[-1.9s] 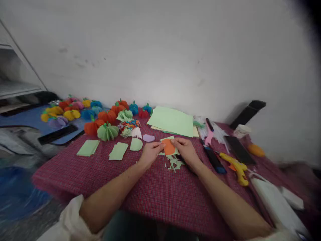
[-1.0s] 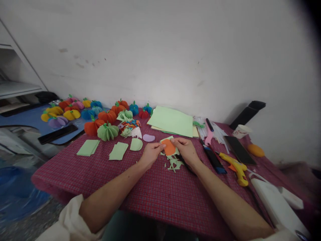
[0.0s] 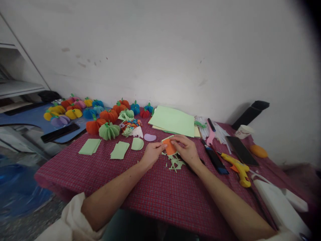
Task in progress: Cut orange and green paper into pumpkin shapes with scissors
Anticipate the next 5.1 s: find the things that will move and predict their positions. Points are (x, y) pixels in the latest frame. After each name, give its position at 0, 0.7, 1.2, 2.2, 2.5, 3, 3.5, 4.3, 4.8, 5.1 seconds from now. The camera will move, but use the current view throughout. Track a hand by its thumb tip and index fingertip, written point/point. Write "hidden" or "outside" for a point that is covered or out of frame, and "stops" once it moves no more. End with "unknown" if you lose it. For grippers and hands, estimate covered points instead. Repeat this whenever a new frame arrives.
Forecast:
orange template with green paper stack: (169, 146) (169, 144) (169, 146) (165, 144) (162, 140) (163, 140) (162, 141) (152, 135) (151, 134) (148, 133)
left hand: (167, 145)/(168, 150) (166, 144)/(168, 149) (171, 150)/(173, 147) (168, 147)/(168, 145) (165, 144)/(165, 143) (166, 144)/(166, 142) (168, 145)/(168, 143) (157, 136)/(157, 136) (156, 135)/(156, 134) (153, 133)/(154, 133)
right hand: (173, 142)/(169, 139) (171, 144)/(174, 131) (171, 147)/(172, 135) (174, 141)/(172, 139) (170, 149)/(168, 148) (170, 145)/(171, 150) (170, 146)/(171, 150) (183, 154)/(180, 149) (194, 166)/(187, 154) (199, 168)/(190, 156)

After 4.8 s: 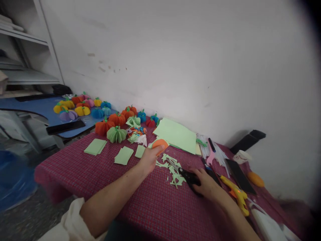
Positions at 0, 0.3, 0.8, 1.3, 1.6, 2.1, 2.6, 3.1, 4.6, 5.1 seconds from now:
orange template with green paper stack: (160, 145) (157, 143) (157, 143) (157, 142) (160, 143) (160, 145) (160, 145) (160, 145) (163, 147) (165, 149)
black-handled scissors: (187, 176) (190, 176) (185, 163) (176, 163) (177, 162) (177, 162) (177, 162) (177, 161) (184, 166) (188, 168)
left hand: (165, 146)/(164, 145) (163, 144)/(163, 144) (162, 144)/(162, 144) (163, 143)/(163, 145) (165, 145)/(166, 148) (166, 147)/(167, 148) (166, 147)/(167, 148) (166, 147)/(167, 149) (168, 150)/(169, 151) (170, 153)/(171, 153)
right hand: (195, 183)/(189, 170) (199, 187)/(191, 173) (190, 171)/(188, 174) (174, 174)/(171, 162) (176, 173)/(171, 163) (176, 172)/(171, 163) (175, 172)/(171, 164) (175, 172)/(171, 165) (183, 177)/(177, 170) (189, 180)/(182, 171)

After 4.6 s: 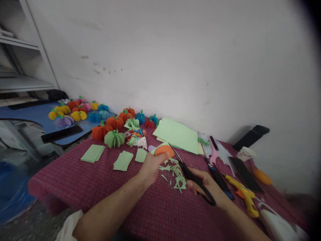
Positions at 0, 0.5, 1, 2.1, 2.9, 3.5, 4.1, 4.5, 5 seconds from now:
orange template with green paper stack: (164, 151) (166, 153) (170, 159) (170, 159) (170, 159) (170, 159) (171, 160) (172, 162) (174, 166)
black-handled scissors: (187, 172) (192, 174) (196, 177) (193, 175) (191, 175) (192, 175) (195, 176) (199, 178) (206, 181)
left hand: (169, 154)/(171, 155) (172, 157)/(173, 157) (176, 164)/(177, 162) (176, 165)/(178, 162) (176, 163)/(177, 162) (176, 163)/(177, 161) (176, 165)/(178, 162) (176, 167)/(178, 164) (179, 172)/(181, 168)
right hand: (187, 183)/(180, 175) (193, 186)/(185, 176) (199, 190)/(190, 179) (194, 187)/(188, 181) (192, 186)/(184, 177) (192, 186)/(185, 179) (195, 188)/(191, 185) (200, 190)/(192, 183) (208, 193)/(195, 181)

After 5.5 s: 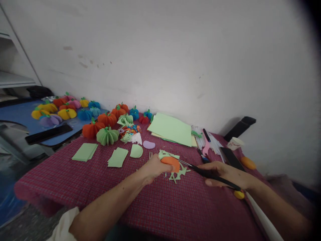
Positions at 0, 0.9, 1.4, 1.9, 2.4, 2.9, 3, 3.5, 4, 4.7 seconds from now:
orange template with green paper stack: (171, 163) (172, 167) (172, 168) (172, 170) (173, 170) (170, 148) (168, 148) (164, 149) stops
black-handled scissors: (203, 172) (207, 174) (217, 170) (184, 159) (179, 159) (185, 145) (184, 145) (178, 148) (190, 157) (190, 180)
left hand: (173, 169)/(176, 166) (174, 173)/(177, 171) (174, 174)/(176, 171) (176, 177)/(176, 173) (175, 177)/(174, 174) (171, 152)/(171, 147) (169, 151)/(169, 146) (169, 151)/(168, 149) (167, 149)/(166, 148) (167, 149)/(165, 147)
right hand: (207, 184)/(195, 177) (213, 187)/(197, 176) (224, 179)/(212, 172) (180, 172)/(180, 158) (177, 172)/(175, 159) (175, 154)/(181, 145) (172, 154)/(180, 144) (168, 155)/(176, 146) (184, 169)/(182, 158) (190, 194)/(183, 184)

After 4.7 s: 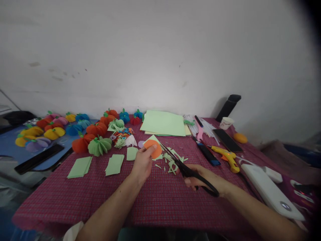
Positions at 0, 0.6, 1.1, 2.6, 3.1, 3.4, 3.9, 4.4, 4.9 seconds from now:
orange template with green paper stack: (153, 147) (157, 151) (157, 150) (157, 150) (157, 151) (157, 151) (157, 151) (159, 152) (160, 153)
black-handled scissors: (185, 169) (178, 165) (173, 163) (172, 163) (173, 163) (173, 163) (174, 163) (179, 165) (181, 165)
left hand: (157, 146)/(156, 144) (162, 150)/(160, 148) (161, 150)/(161, 149) (161, 150)/(161, 149) (161, 150)/(160, 149) (162, 150)/(161, 149) (162, 149)/(161, 148) (164, 151)/(163, 149) (165, 152)/(164, 150)
right hand: (185, 183)/(179, 175) (175, 175)/(171, 169) (171, 174)/(167, 167) (170, 173)/(167, 168) (170, 173)/(167, 167) (171, 173)/(168, 168) (172, 173)/(169, 169) (176, 174)/(173, 170) (180, 173)/(176, 172)

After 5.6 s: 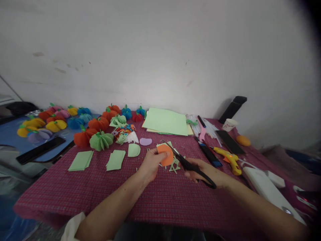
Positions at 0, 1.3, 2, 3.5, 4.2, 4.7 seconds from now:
black-handled scissors: (187, 164) (189, 164) (194, 153) (176, 141) (185, 163) (181, 164)
right hand: (185, 174)/(179, 169) (187, 174)/(183, 171) (192, 165)/(187, 157) (169, 155)/(171, 143) (187, 177)/(179, 168) (182, 177)/(176, 171)

